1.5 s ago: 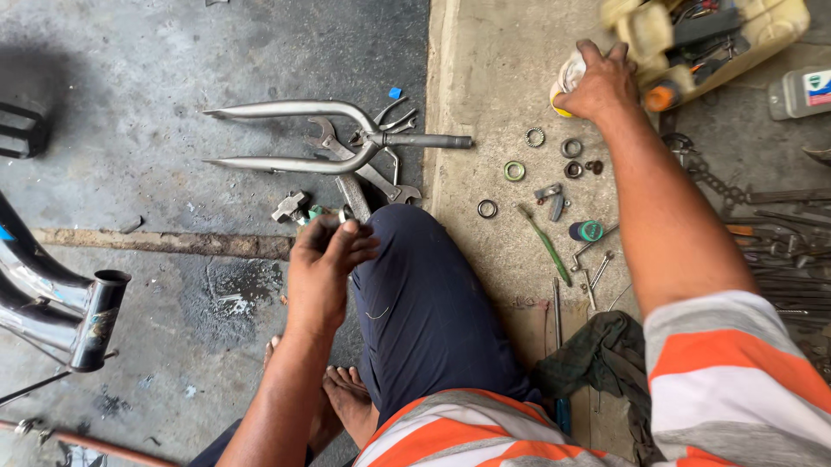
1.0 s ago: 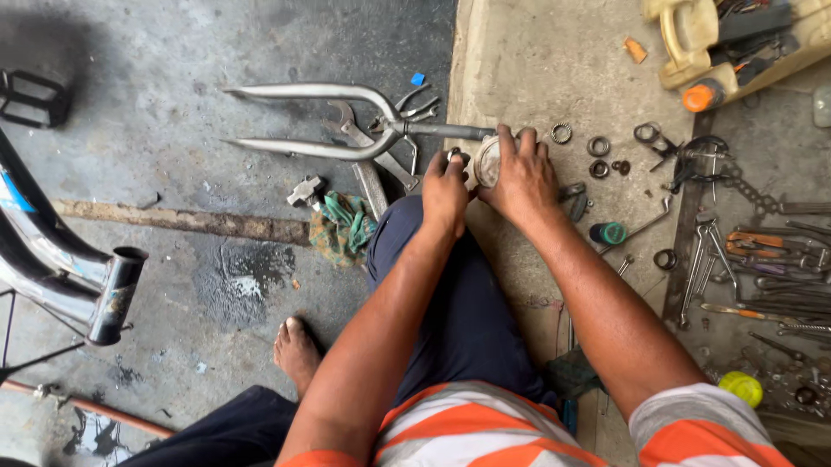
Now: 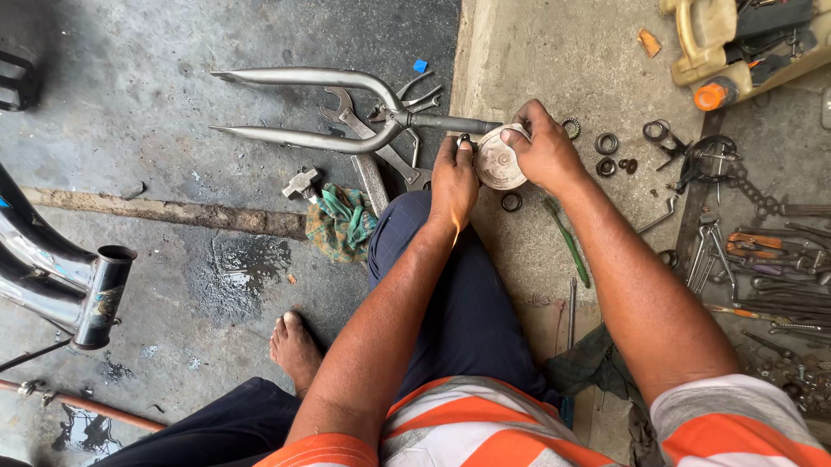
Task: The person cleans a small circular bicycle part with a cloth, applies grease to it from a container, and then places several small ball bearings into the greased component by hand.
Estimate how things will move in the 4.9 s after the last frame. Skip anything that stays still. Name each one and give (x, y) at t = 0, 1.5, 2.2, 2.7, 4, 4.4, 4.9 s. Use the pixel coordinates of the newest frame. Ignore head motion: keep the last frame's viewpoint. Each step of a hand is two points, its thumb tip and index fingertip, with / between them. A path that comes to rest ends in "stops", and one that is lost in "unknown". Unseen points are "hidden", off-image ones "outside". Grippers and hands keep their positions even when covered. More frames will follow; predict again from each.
small round tub of yellow grease: (499, 163) (499, 164) (485, 164) (493, 162) (500, 188) stops
round whitish tub lid: (503, 157) (505, 157) (487, 156) (497, 157) (560, 114) stops
metal bearing ring: (464, 140) (464, 140) (458, 138) (464, 137) hidden (418, 211) (460, 257)
left hand: (464, 141)/(470, 137) (463, 141)/(455, 136) (458, 139)/(458, 132) (461, 138)/(457, 132) (385, 186)/(392, 192) (401, 204)/(413, 207) (429, 250)/(445, 246)
right hand: (505, 135)/(519, 124) (494, 187)/(499, 116) (489, 186)/(483, 132) (490, 177)/(496, 128) (538, 184)/(509, 153) (533, 182)/(525, 151) (600, 262)/(516, 236)

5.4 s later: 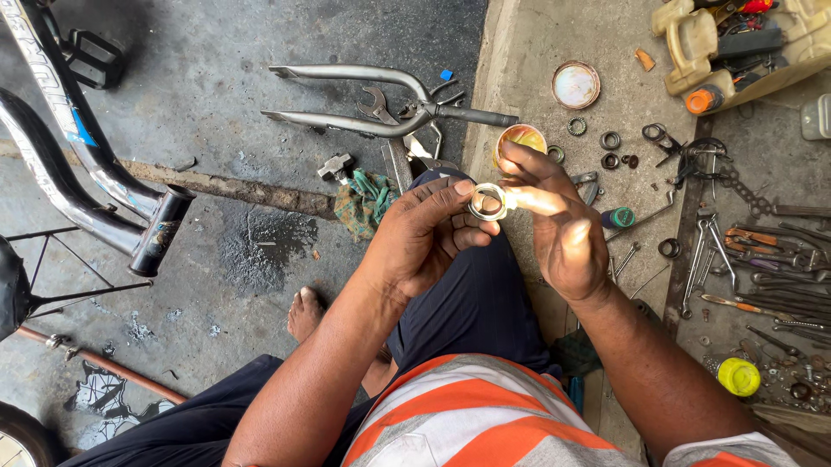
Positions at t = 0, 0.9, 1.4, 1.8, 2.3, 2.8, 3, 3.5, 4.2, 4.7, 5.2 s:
metal bearing ring: (488, 202) (499, 207) (505, 214) (504, 205) (496, 208) (504, 224) (504, 225) (504, 211) (505, 199) (509, 223) (504, 234)
left hand: (460, 184)/(479, 193) (463, 197)/(480, 204) (468, 206)/(483, 212) (504, 233)/(492, 224) (466, 204)/(488, 209) (466, 210)/(494, 222) (468, 211)/(492, 222) (472, 217)/(486, 216) (497, 227)/(492, 216) (488, 223)/(505, 222) (467, 214)/(496, 226)
right hand: (592, 222)/(507, 196) (639, 288)/(584, 165) (673, 247)/(579, 162) (520, 229)/(585, 149) (554, 259)/(593, 154) (658, 278)/(603, 168) (675, 241)/(580, 158) (621, 321)/(596, 178) (617, 282)/(611, 179) (510, 248)/(595, 157) (615, 330)/(597, 191)

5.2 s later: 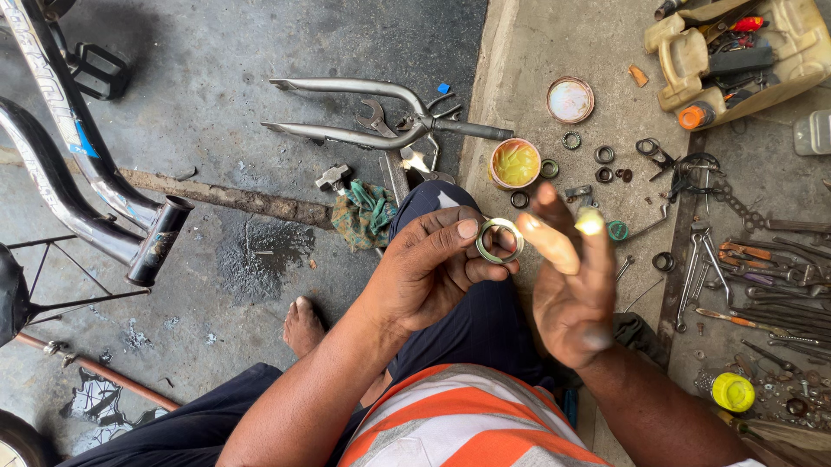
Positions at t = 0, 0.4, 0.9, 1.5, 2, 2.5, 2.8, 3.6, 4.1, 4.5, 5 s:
metal bearing ring: (500, 241) (504, 243) (510, 234) (512, 238) (506, 229) (516, 234) (516, 237) (531, 248) (542, 245) (539, 243) (534, 240)
metal bearing ring: (519, 200) (519, 200) (519, 200) (519, 200) (519, 200) (519, 200) (519, 200) (519, 200) (519, 200) (532, 204) (526, 221)
left hand: (464, 222)/(492, 234) (469, 225)/(494, 237) (475, 233)/(494, 235) (477, 235)/(492, 238) (475, 232)/(486, 235) (488, 246)/(492, 241) (494, 249)/(497, 243) (529, 275)/(529, 250) (474, 218)/(469, 216) (486, 233)/(484, 226) (488, 230)/(490, 230)
right hand: (610, 338)/(591, 198) (674, 274)/(585, 184) (612, 346)/(605, 201) (664, 267)/(553, 242) (679, 306)/(573, 215) (589, 354)/(608, 222) (675, 319)/(617, 196) (540, 260)/(591, 192) (531, 251)/(558, 205) (515, 213)/(562, 171) (516, 233)/(579, 181)

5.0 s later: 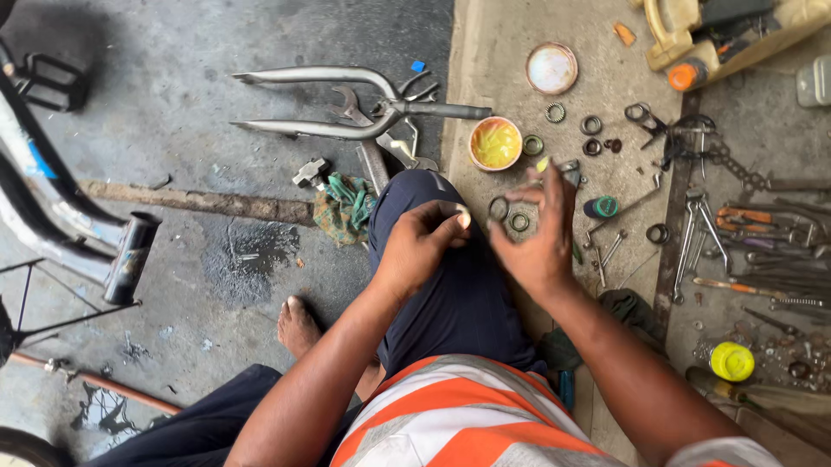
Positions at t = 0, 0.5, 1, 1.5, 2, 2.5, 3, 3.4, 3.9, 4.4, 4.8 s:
metal bearing ring: (499, 209) (458, 224) (457, 244) (469, 256) (474, 260) (476, 265) (479, 266) (479, 263) (483, 262) (477, 270) (484, 288)
left hand: (465, 219)/(468, 218) (436, 206)/(463, 217) (437, 218)/(472, 230) (449, 231)/(481, 237) (454, 237)/(486, 242) (462, 242)/(490, 245) (473, 248)/(493, 260) (476, 248)/(491, 259) (476, 249)/(494, 255) (456, 241)/(491, 249) (464, 253)/(493, 267)
right hand: (495, 219)/(553, 162) (584, 273)/(554, 167) (583, 331)/(565, 192) (632, 262)/(516, 244) (624, 227)/(519, 245) (646, 216)/(524, 254) (607, 256)/(512, 243) (520, 311)/(510, 235) (516, 298)/(517, 213) (629, 266)/(523, 244) (624, 324)/(525, 262)

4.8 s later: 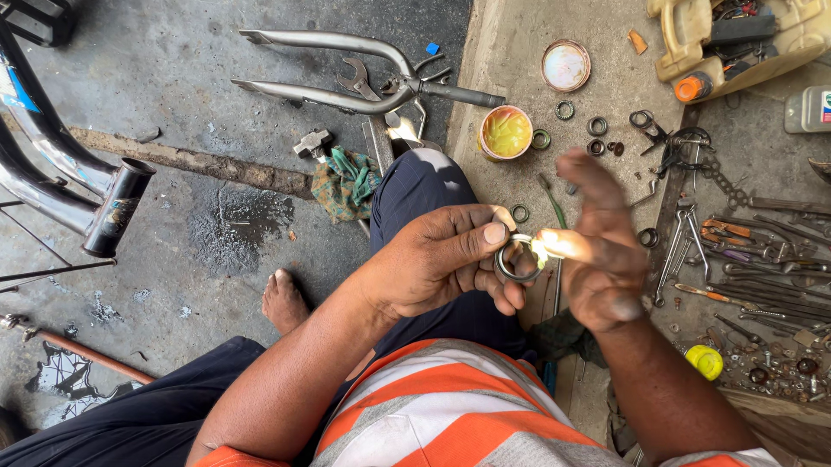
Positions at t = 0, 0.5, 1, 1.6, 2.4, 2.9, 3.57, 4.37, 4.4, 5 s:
metal bearing ring: (519, 258) (517, 245) (520, 220) (519, 223) (522, 215) (511, 198) (504, 220) (514, 238) (514, 236) (515, 216)
left hand: (491, 227)/(517, 243) (484, 215)/(513, 235) (480, 208)/(506, 217) (480, 213)/(507, 222) (495, 232)/(499, 226) (510, 236)/(492, 229) (475, 211)/(500, 211) (479, 218)/(504, 231) (477, 216)/(503, 228) (478, 221)/(494, 217)
right hand: (652, 303)/(555, 237) (707, 257)/(584, 202) (681, 310)/(608, 173) (720, 252)/(600, 167) (689, 306)/(635, 173) (579, 270)/(631, 171) (554, 278)/(617, 167) (700, 263)/(606, 150) (696, 268)/(605, 153) (603, 358)/(620, 210)

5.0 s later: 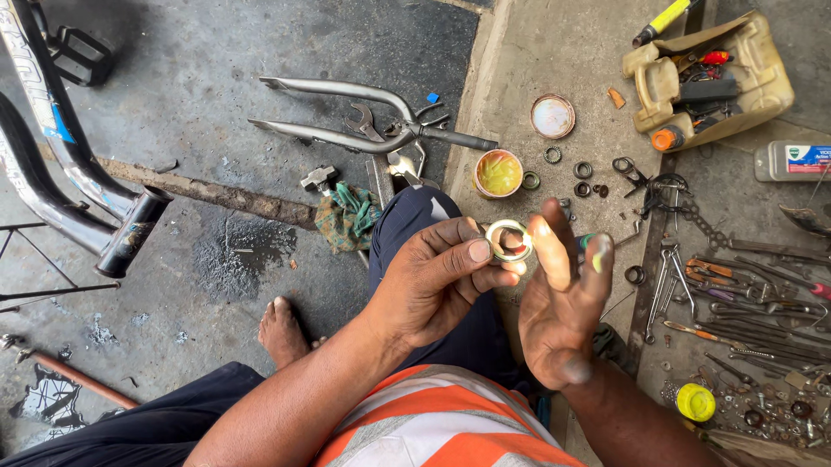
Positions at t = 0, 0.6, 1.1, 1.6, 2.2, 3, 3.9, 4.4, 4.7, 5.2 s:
metal bearing ring: (509, 241) (510, 231) (505, 231) (498, 228) (521, 241) (537, 243) (536, 218) (536, 216) (536, 216) hidden
left hand: (475, 245)/(490, 242) (488, 248)/(489, 246) (491, 252)/(486, 249) (488, 253)/(480, 252) (509, 275)/(498, 266) (519, 279)/(508, 266) (479, 231)/(474, 224) (485, 232)/(481, 222) (483, 218)/(475, 176) (483, 185)/(474, 150)
right hand: (590, 371)/(602, 237) (651, 365)/(610, 227) (577, 378)/(602, 245) (627, 369)/(596, 229) (649, 375)/(633, 237) (560, 268)/(612, 186) (513, 232)/(541, 183) (609, 219)/(642, 199) (551, 222)/(586, 183) (526, 220)/(530, 180)

